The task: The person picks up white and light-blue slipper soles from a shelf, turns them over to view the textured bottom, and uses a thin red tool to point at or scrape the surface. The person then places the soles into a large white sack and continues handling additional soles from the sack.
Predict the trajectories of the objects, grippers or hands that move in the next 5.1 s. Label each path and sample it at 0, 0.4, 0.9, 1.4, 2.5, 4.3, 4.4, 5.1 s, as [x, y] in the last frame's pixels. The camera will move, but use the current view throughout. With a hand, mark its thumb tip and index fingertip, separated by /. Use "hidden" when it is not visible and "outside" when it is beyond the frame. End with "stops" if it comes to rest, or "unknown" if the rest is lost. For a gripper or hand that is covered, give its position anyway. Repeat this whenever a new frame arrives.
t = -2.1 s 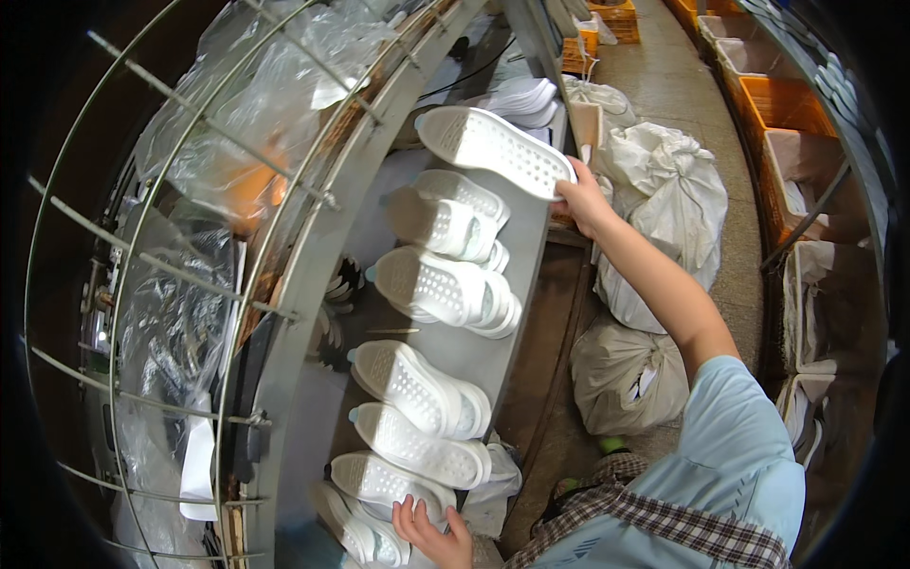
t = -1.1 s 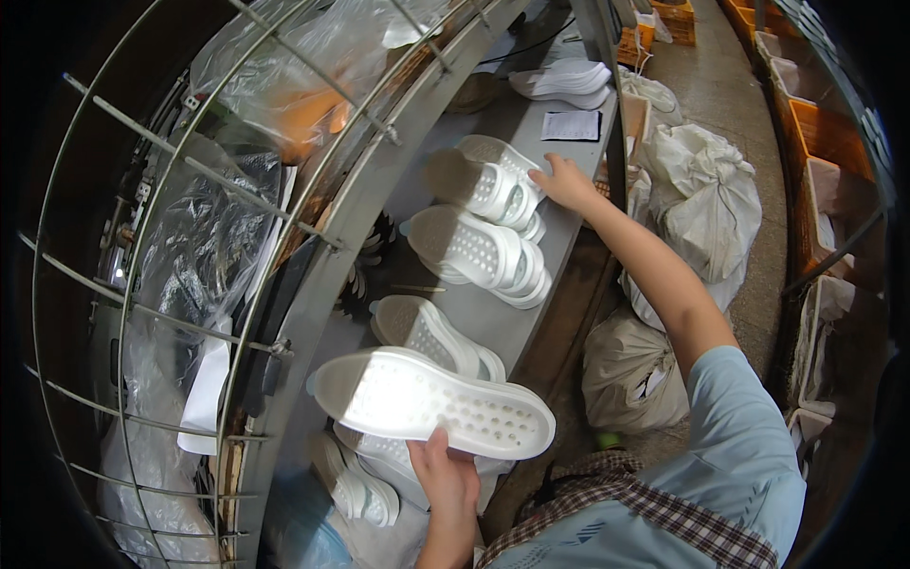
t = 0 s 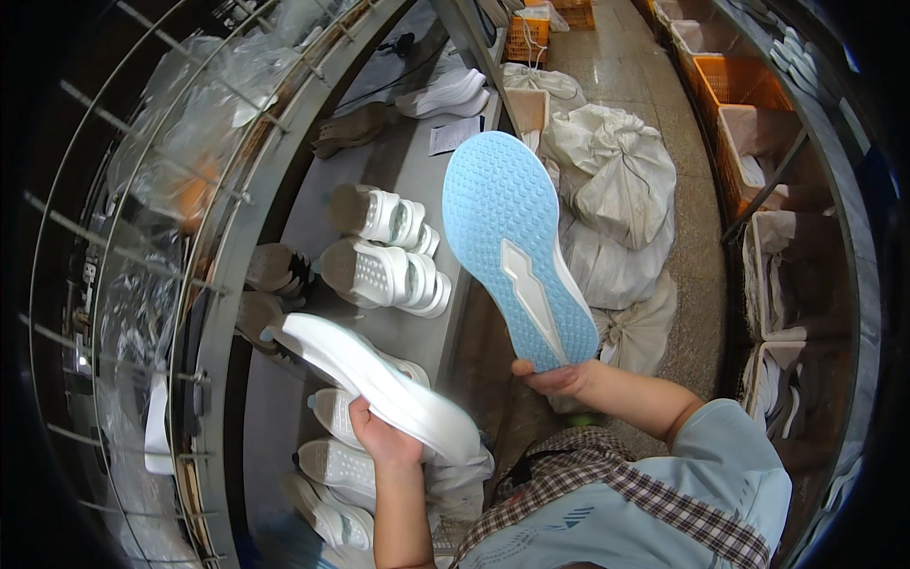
white sole with light-blue tread: [377, 384] [376, 481] [378, 549] [384, 566] outside [427, 478] stops
white sole with light-blue tread: [518, 252] [471, 321] [387, 466] [392, 487] [405, 377] [335, 361] stops
white sole with black tread: [348, 522] [348, 522] [348, 522] [348, 522] [348, 522] [349, 499] [349, 501] [378, 528]
white sole with light-blue tread: [318, 509] [318, 509] [318, 509] [318, 509] [318, 509] [308, 509] [309, 510] [343, 560]
left hand: [360, 393]/[377, 357] [352, 476]/[367, 442] [358, 543]/[365, 522] [368, 564]/[374, 545] outside/[372, 567] [325, 515]/[328, 505] [326, 517]/[330, 505] [355, 556]/[353, 531]
right hand: [546, 318]/[509, 333] [520, 368]/[480, 408] [477, 491]/[456, 448] [479, 506]/[466, 469] [497, 393]/[488, 357] [453, 491]/[439, 470] stops

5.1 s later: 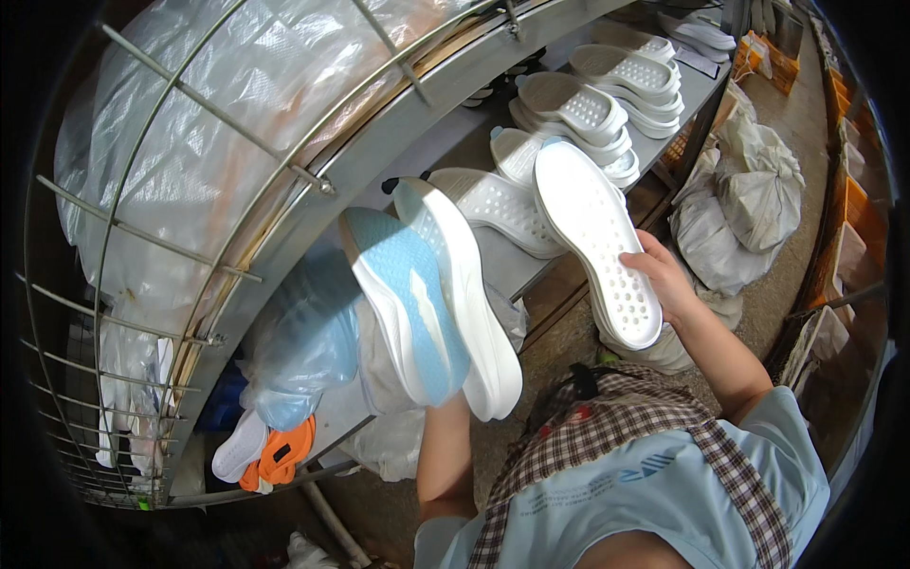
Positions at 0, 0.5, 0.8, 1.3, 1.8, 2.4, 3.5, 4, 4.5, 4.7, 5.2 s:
white sole with light-blue tread: [599, 242] [634, 235] [624, 244] [625, 244] [619, 248] [549, 255] [541, 260] [598, 240] [623, 289] [606, 282] [503, 290]
white sole with black tread: [462, 296] [451, 324] [424, 347] [427, 361] [426, 362] [425, 365] [420, 363] [432, 367] [483, 307] [483, 301] [434, 332]
white sole with light-blue tread: [404, 306] [405, 344] [378, 370] [387, 382] [394, 395] [401, 400] [382, 394] [400, 398] [445, 326] [445, 325] [397, 378]
left hand: [408, 317]/[427, 287] [417, 355]/[440, 314] [418, 361]/[444, 322] [414, 342]/[447, 303] [419, 346]/[449, 307] [422, 362]/[453, 318] [425, 377]/[458, 336] [440, 367]/[499, 342] [451, 328]/[463, 305] [445, 325]/[453, 301] [424, 368]/[413, 339]
right hand: [625, 257]/[613, 240] [628, 254]/[594, 296] [626, 260]/[595, 307] [622, 252]/[596, 302] [610, 245]/[581, 296] [585, 272]/[571, 213] [598, 282]/[584, 219] [626, 271]/[614, 239] [638, 300]/[628, 277] [629, 294]/[622, 266] [512, 295]/[499, 259]

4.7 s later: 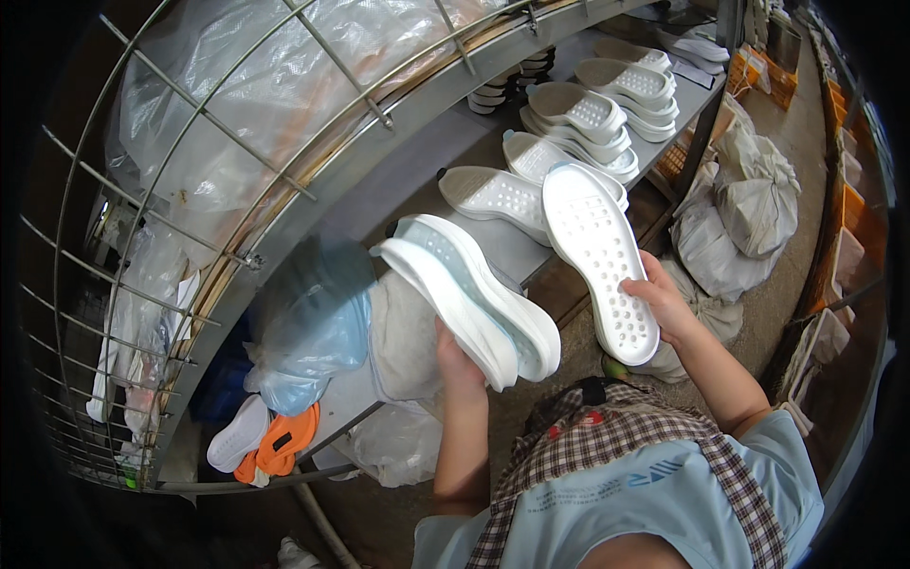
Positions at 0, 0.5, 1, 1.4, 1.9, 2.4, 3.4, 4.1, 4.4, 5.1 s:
white sole with light-blue tread: [600, 262] [486, 282] [432, 268] stops
white sole with black tread: [486, 293] [438, 321] [450, 308] [541, 186] [524, 218] [455, 319] [444, 320] [446, 311] [445, 316] [460, 317]
white sole with light-blue tread: [449, 314] [400, 363] [411, 367] [428, 334] [450, 303] [377, 306] [362, 315] [369, 312] [368, 318] [378, 310]
left hand: [449, 314]/[458, 293] [428, 355]/[418, 328] [434, 356]/[429, 329] [423, 328]/[434, 298] [452, 322]/[434, 298] [432, 350]/[419, 323] [423, 352]/[408, 331] [426, 339]/[408, 326] [424, 344]/[409, 332] [436, 348]/[419, 327]
right hand: [625, 284]/[619, 259] [513, 286]/[502, 253] [487, 344]/[469, 306] [577, 221]/[554, 184] [573, 254]/[545, 219] [570, 350]/[567, 354] [599, 386]/[596, 380] [596, 371]/[586, 367] [603, 369]/[579, 365] [606, 248]/[588, 243]

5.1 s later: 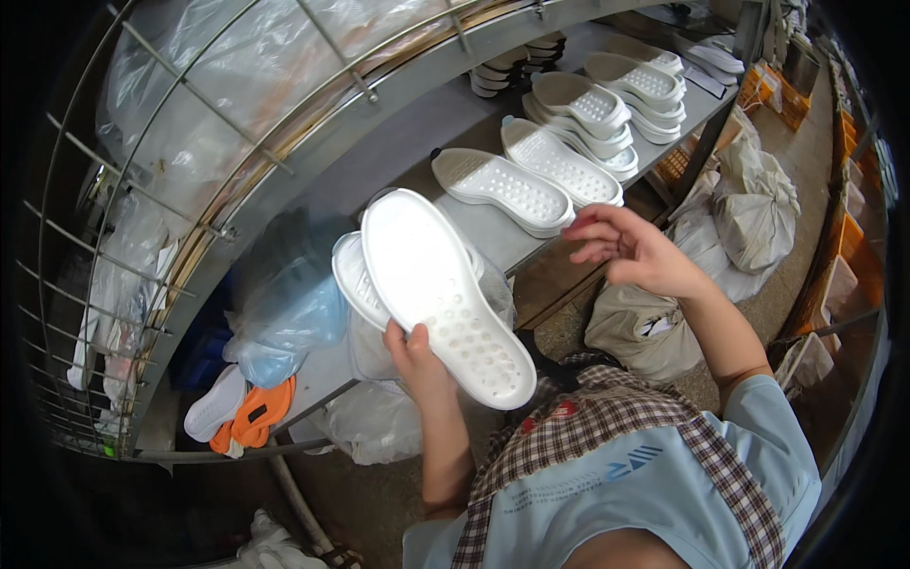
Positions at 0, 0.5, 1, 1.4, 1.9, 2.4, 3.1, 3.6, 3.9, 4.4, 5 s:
white sole with light-blue tread: [421, 246] [421, 246] [421, 246] [421, 246] [421, 246] [421, 246] [421, 246] [421, 250] [443, 232] [501, 230] [566, 211]
white sole with black tread: [445, 297] [481, 298] [475, 296] [422, 313] [434, 278] [558, 190] [549, 151] [550, 141] stops
white sole with light-blue tread: [363, 284] [393, 275] [387, 275] [370, 341] [377, 323] [431, 291] [396, 359] [364, 387] [358, 389] [376, 353] [422, 308]
thin red tool: [583, 222] [524, 283] [522, 324] [542, 329] [549, 326] [576, 261] [603, 184] [468, 260] [503, 218] [631, 291] [662, 308]
left hand: [418, 327]/[403, 305] [455, 334]/[439, 302] [448, 330]/[433, 299] [397, 346]/[396, 320] [414, 325]/[398, 307] [440, 312]/[405, 289] [390, 342]/[383, 315] [356, 392]/[390, 331] [349, 388]/[387, 337] [377, 357]/[412, 303] [423, 291]/[461, 242]
right hand: [599, 241]/[581, 233] [510, 281]/[500, 267] [510, 325]/[499, 308] [540, 380]/[529, 342] [546, 347]/[530, 330] [681, 228]/[640, 216] [596, 212]/[589, 179] [484, 278]/[462, 264] [499, 269]/[491, 242] [617, 279]/[580, 252] [664, 290]/[635, 262]

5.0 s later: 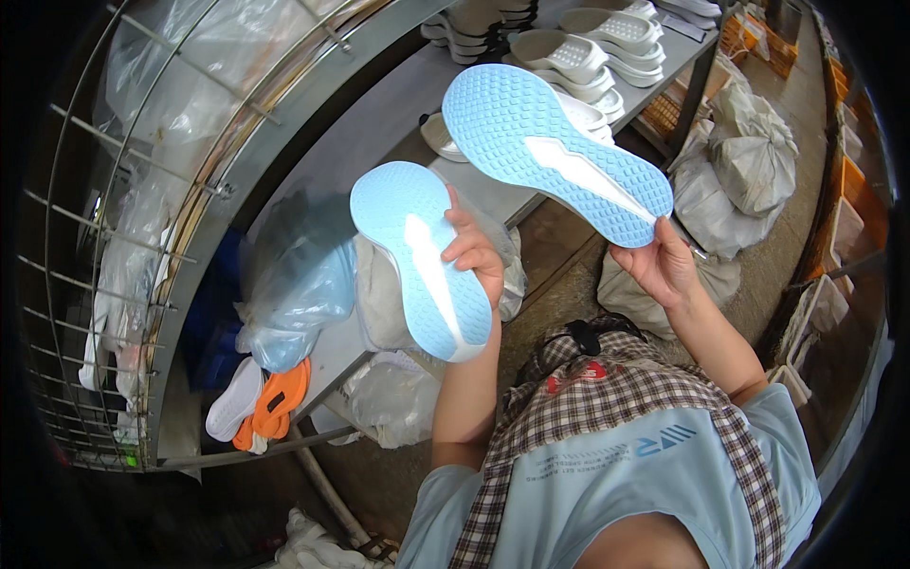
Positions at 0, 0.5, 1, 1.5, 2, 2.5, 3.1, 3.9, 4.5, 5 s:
white sole with light-blue tread: [555, 154] [579, 162] [715, 174] [732, 168] [731, 128] [609, 110] [542, 76] [539, 90] stops
white sole with light-blue tread: [421, 260] [449, 243] [621, 169] [675, 129] [622, 122] [476, 165] [427, 198] [489, 134] stops
thin red tool: [664, 236] [691, 248] hidden hidden hidden [701, 100] [613, 82] [702, 111] [700, 44] [663, 89]
left hand: [419, 243]/[452, 191] [445, 231]/[478, 194] [610, 181]/[577, 136] [669, 142]/[626, 97] [593, 146]/[554, 125] [471, 185]/[427, 189] [416, 222]/[389, 226] [465, 158]/[446, 161] [671, 112]/[645, 83] [657, 84]/[659, 91]
right hand: [663, 217]/[630, 195] [678, 238]/[653, 194] [767, 243]/[746, 191] [772, 190]/[751, 153] [770, 147]/[747, 117] [713, 137]/[702, 111] [608, 108]/[592, 85] [686, 116]/[685, 105] [681, 44]/[685, 33] [681, 96]/[669, 71]

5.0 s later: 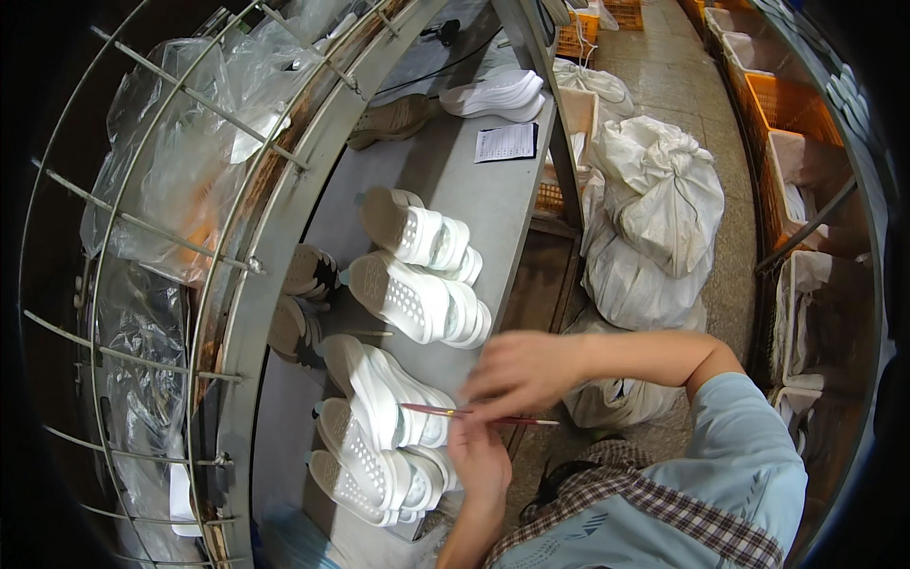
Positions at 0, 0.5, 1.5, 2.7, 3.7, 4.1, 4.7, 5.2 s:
thin red tool: [476, 414] [436, 452] [626, 440] hidden hidden hidden hidden hidden
white sole with light-blue tread: [442, 256] [442, 255] [709, 486] outside outside [658, 565] outside [357, 537]
pair of white and light-blue soles: [414, 230] [414, 227] [659, 516] [734, 531] outside outside outside outside
left hand: [465, 418]/[477, 402] [470, 443]/[470, 433] [654, 455]/[666, 408] [691, 515]/[726, 500] outside outside outside outside
right hand: [511, 386]/[475, 381] [457, 255]/[462, 245] [690, 504]/[728, 479] outside outside/[713, 568] [723, 552]/[698, 521] outside/[421, 563] [407, 545]/[383, 538]

